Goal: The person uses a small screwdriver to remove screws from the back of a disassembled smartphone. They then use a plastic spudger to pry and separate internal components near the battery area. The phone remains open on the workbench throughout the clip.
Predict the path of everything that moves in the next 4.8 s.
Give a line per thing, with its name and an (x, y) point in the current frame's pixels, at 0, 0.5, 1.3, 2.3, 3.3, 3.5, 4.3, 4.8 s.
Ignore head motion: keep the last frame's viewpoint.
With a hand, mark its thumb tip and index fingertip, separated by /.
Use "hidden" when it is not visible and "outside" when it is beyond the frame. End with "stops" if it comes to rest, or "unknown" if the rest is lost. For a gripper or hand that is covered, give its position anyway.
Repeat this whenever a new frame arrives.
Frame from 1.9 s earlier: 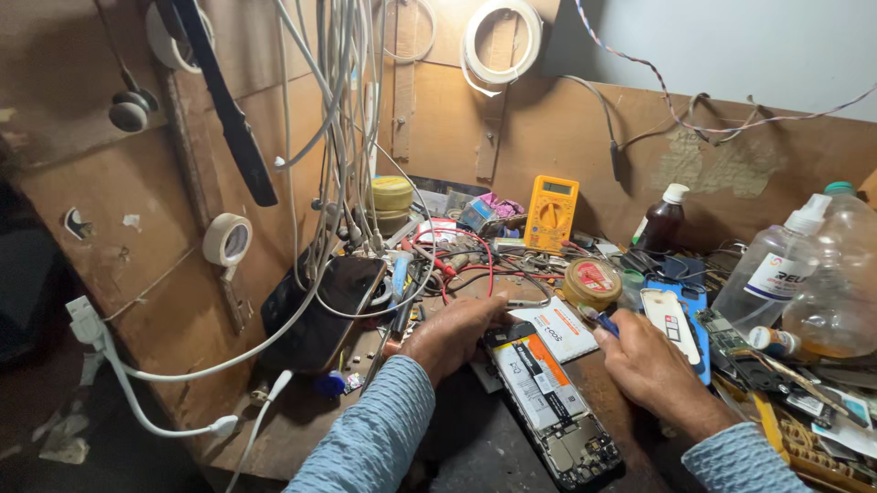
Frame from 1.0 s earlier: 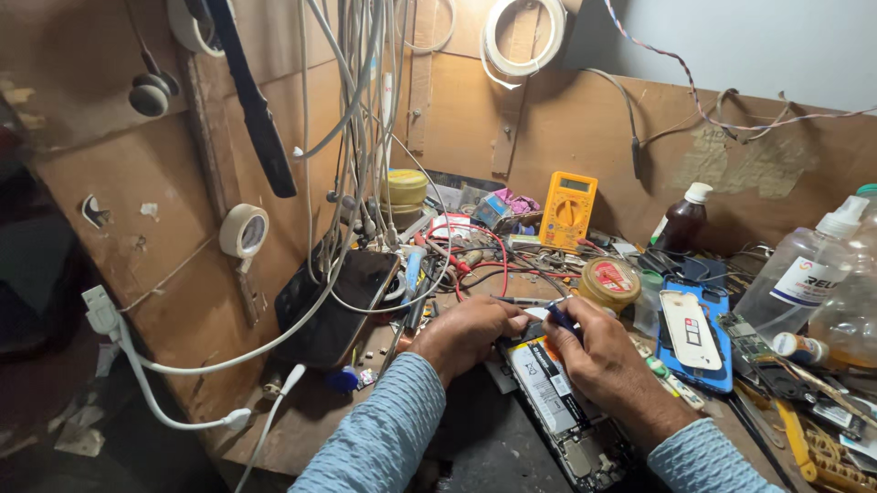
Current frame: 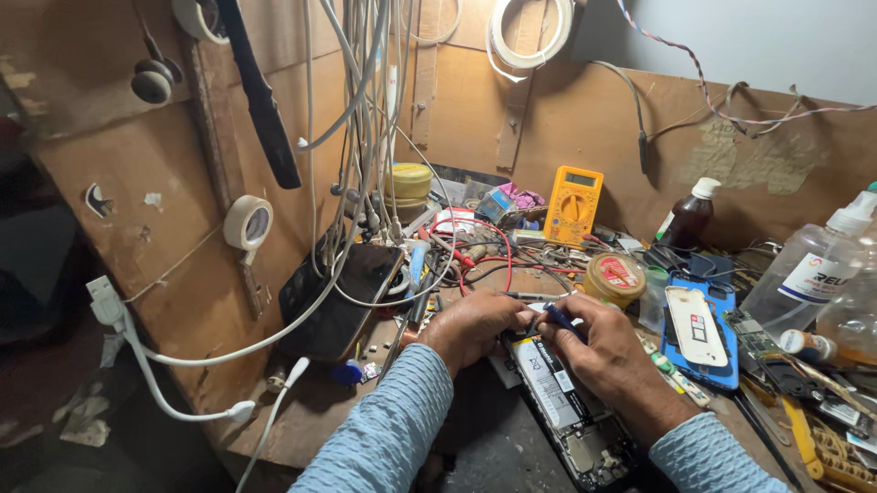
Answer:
opened smartphone with exposed battery: (562, 403) (560, 403) (566, 399) (566, 397) (557, 369) (557, 369) (556, 376) (558, 376)
small blue screwdriver: (560, 319) (566, 318) (610, 281) (593, 303) (575, 276) (571, 272) (567, 280) (585, 277)
left hand: (532, 313)/(541, 318) (529, 313)/(537, 317) (532, 318)/(535, 324) (532, 318)/(540, 320) (527, 297)/(532, 294) (527, 297)/(531, 287) (530, 302)/(532, 306) (530, 302)/(531, 308)
right hand: (545, 328)/(548, 322) (542, 326)/(549, 326) (604, 282)/(603, 275) (588, 296)/(601, 276) (565, 268)/(581, 259) (557, 275)/(574, 254) (556, 277)/(578, 263) (573, 274)/(587, 261)

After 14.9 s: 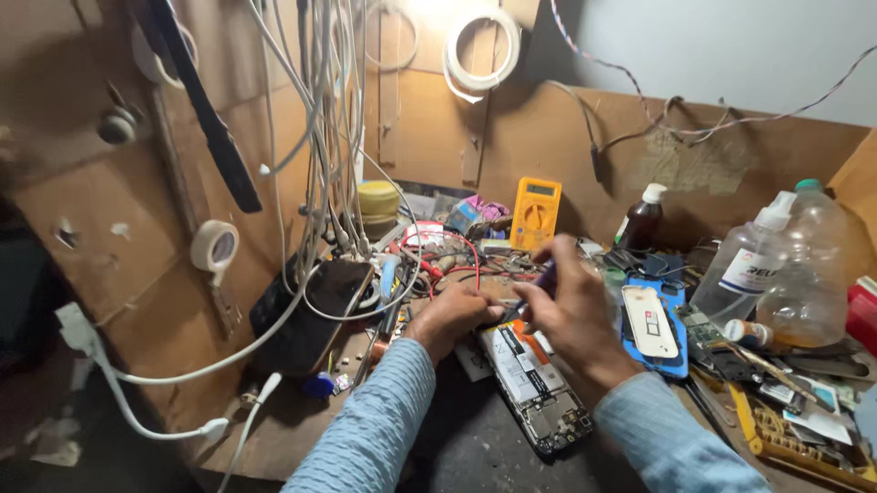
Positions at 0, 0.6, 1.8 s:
opened smartphone with exposed battery: (532, 378) (524, 360) (512, 333)
small blue screwdriver: (540, 286) (678, 331) (680, 405)
left hand: (502, 309)/(504, 315) (499, 300)/(503, 297) (505, 359)/(466, 310)
right hand: (522, 286)/(540, 266) (658, 316)/(689, 297) (691, 400)/(711, 389)

